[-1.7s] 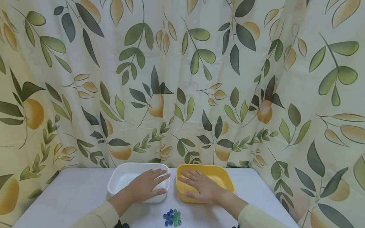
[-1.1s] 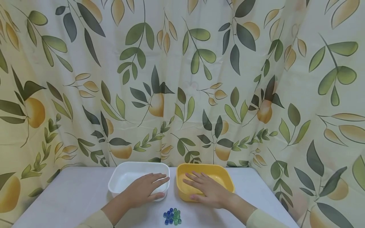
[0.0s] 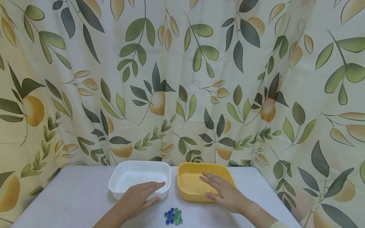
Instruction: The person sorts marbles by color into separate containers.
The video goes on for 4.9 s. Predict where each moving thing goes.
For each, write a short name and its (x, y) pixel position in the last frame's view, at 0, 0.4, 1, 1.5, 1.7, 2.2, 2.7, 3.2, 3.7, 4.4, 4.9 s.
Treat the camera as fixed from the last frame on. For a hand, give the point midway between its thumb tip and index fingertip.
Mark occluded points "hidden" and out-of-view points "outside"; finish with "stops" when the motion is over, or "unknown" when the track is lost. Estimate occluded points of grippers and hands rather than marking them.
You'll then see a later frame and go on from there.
left hand: (170, 190) (168, 192) (169, 197) (169, 202) (170, 204) (171, 206) (171, 206) (173, 207) (175, 209) (175, 212) (174, 214)
right hand: (209, 185) (217, 178) (227, 172) (233, 173) (235, 172) (238, 175) (238, 179) (239, 181) (240, 182) stops

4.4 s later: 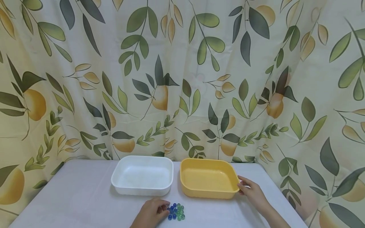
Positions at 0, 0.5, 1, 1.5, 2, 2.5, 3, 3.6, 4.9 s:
blue marble: (169, 209) (169, 209) (169, 209) (169, 208) (169, 206) (170, 202) (176, 197) (183, 188) (187, 169)
left hand: (178, 208) (177, 210) (177, 210) (176, 210) (176, 207) (177, 203) (182, 199) (188, 190) (190, 172)

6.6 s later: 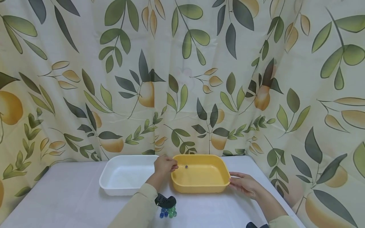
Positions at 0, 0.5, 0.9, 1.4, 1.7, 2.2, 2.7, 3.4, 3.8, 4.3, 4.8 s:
left hand: (183, 162) (182, 163) (180, 166) (177, 172) (174, 179) (164, 197) (166, 207) (168, 212) stops

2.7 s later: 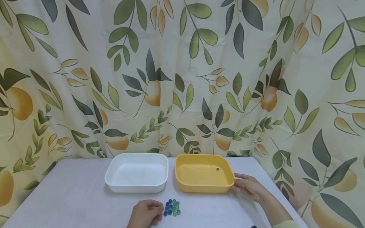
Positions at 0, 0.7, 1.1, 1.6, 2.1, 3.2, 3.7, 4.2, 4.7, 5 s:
blue marble: (165, 213) (166, 212) (166, 212) (166, 211) (166, 211) (165, 207) (167, 201) (170, 192) (175, 182) (179, 176)
left hand: (170, 206) (172, 211) (173, 212) (173, 212) (172, 212) (170, 208) (172, 202) (178, 193) (182, 182) (186, 176)

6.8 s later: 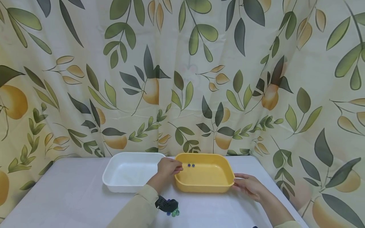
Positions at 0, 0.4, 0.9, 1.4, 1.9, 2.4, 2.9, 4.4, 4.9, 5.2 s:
left hand: (187, 164) (188, 165) (188, 169) (180, 179) (169, 193) (168, 201) (171, 205) stops

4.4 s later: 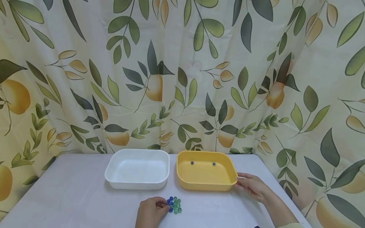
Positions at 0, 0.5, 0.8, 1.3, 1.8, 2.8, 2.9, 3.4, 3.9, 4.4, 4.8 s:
blue marble: (169, 201) (169, 201) (169, 201) (169, 201) (169, 201) (168, 199) (168, 199) (167, 197) (171, 193) (176, 185) (181, 178)
left hand: (176, 205) (175, 205) (174, 204) (174, 205) (173, 201) (175, 200) (175, 200) (174, 198) (177, 194) (183, 186) (187, 178)

